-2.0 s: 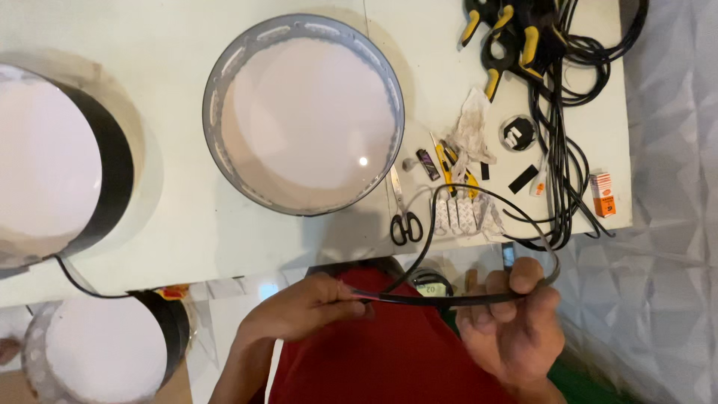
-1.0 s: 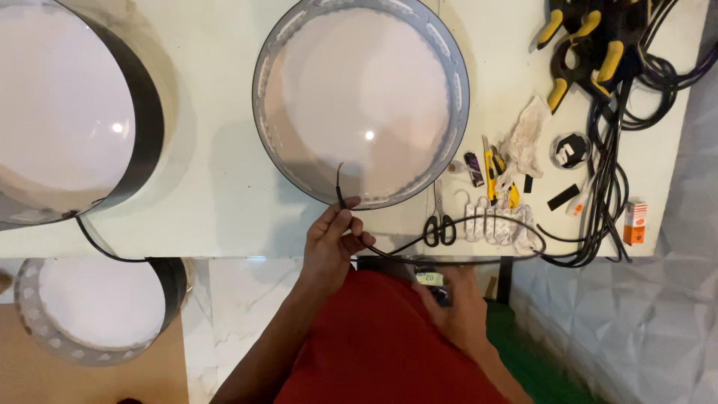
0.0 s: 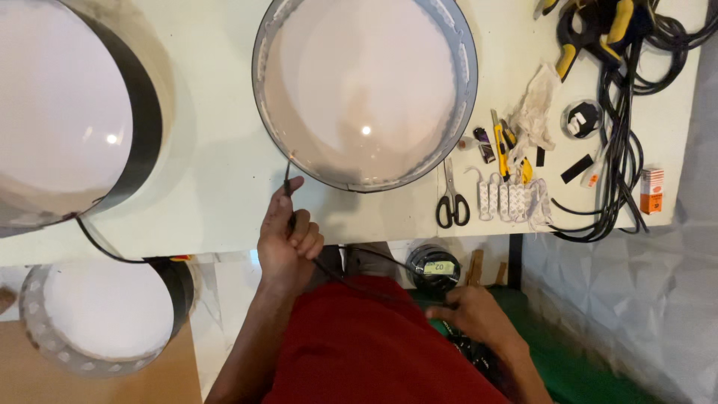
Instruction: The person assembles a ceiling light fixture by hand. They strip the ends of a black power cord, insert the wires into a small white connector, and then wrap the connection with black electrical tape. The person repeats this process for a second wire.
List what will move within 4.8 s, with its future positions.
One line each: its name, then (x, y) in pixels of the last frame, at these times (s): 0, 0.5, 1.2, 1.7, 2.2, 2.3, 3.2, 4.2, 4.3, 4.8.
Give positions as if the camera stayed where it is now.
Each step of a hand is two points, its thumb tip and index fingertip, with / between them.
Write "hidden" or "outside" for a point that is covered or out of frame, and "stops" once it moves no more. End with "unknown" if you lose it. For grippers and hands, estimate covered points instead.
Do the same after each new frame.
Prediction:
black power cord: (376, 294) (387, 264) (415, 192) (420, 201) (401, 246) (405, 248) (397, 265) (408, 249) (399, 246) (392, 249)
round gray light housing with LED modules: (365, 79) (365, 79) (366, 80) (342, 87) stops
left hand: (286, 200)/(302, 182) (370, 243)/(375, 236) (345, 184)/(342, 187) (368, 199)/(366, 194) (397, 214)/(399, 209) (401, 218)/(400, 214) (407, 246)/(401, 245) (379, 223)/(380, 219) (370, 218)/(372, 211) (371, 230)/(367, 221)
right hand: (430, 310)/(452, 314) (384, 264)/(384, 239) (406, 192)/(410, 185) (413, 196)/(420, 179) (399, 221)/(392, 218) (400, 224)/(392, 220) (404, 236)/(401, 234) (391, 215)/(385, 213) (388, 205)/(382, 204) (381, 197)/(376, 195)

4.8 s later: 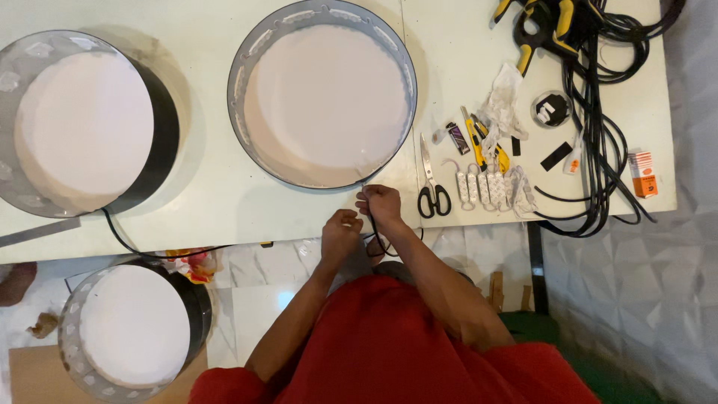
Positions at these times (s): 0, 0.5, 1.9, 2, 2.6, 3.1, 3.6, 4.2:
left hand: (358, 221)/(354, 214) (373, 237)/(369, 227) (376, 223)/(374, 222) (375, 222)/(374, 222) (372, 220)/(373, 224) (371, 222)/(372, 223) (364, 222)/(363, 218) (376, 244)/(352, 197)

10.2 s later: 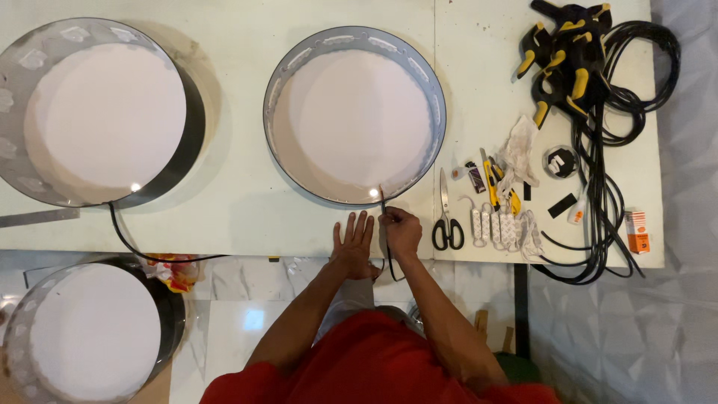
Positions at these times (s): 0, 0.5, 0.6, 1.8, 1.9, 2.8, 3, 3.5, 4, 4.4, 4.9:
black power cord: (389, 259) (389, 255) (388, 254) (388, 247) (390, 246) (389, 240) (388, 241) (388, 236) (387, 234) stops
right hand: (382, 218)/(387, 209) (387, 216)/(386, 209) (387, 215)/(386, 208) (384, 212)/(390, 207) (383, 212)/(391, 207) (376, 207)/(389, 205) (375, 206)/(389, 202) (406, 176)/(412, 171) (385, 185)/(389, 171) (377, 176)/(383, 166) (375, 171)/(377, 163)

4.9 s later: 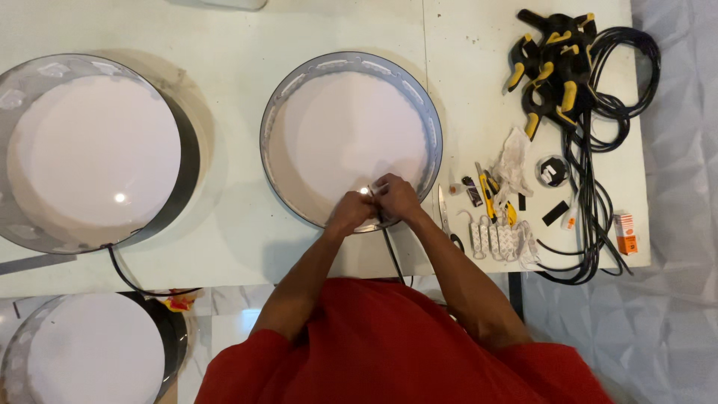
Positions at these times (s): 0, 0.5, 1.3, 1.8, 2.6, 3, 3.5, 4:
left hand: (377, 214)/(378, 208) (375, 208)/(374, 199) (375, 202)/(375, 196) (378, 197)/(377, 195) (381, 198)/(380, 196) (358, 183)/(360, 182) (379, 190)/(379, 187) (377, 187)/(370, 186)

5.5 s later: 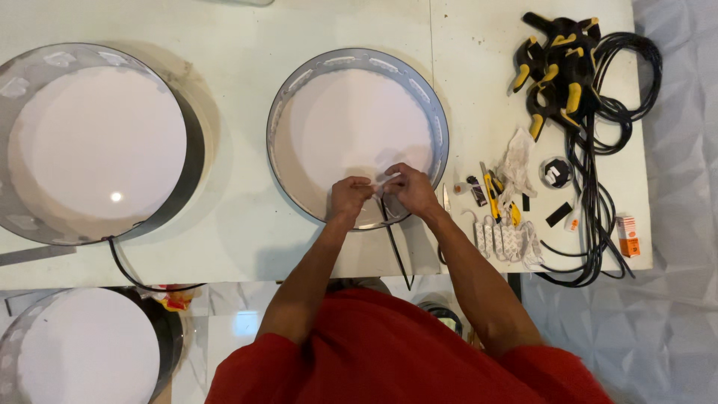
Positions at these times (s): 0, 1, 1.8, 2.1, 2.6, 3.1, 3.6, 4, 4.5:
black power cord: (395, 249) (396, 247) (394, 244) (394, 243) (394, 242) (394, 241) (397, 242) (404, 240) (411, 234)
left hand: (378, 189)/(371, 182) (379, 188)/(356, 175) (377, 211)/(371, 200) (383, 183)/(380, 171) (382, 181)/(382, 178) (373, 177)/(375, 177) (373, 177)/(377, 177) (376, 176)/(376, 175) (378, 183)/(378, 183)
right hand: (386, 192)/(384, 176) (383, 196)/(384, 179) (376, 174)/(385, 157) (379, 174)/(379, 172) (387, 177)/(384, 174) (387, 205)/(392, 206) (396, 206)/(395, 207) (438, 194)/(439, 185) (571, 189)/(571, 182)

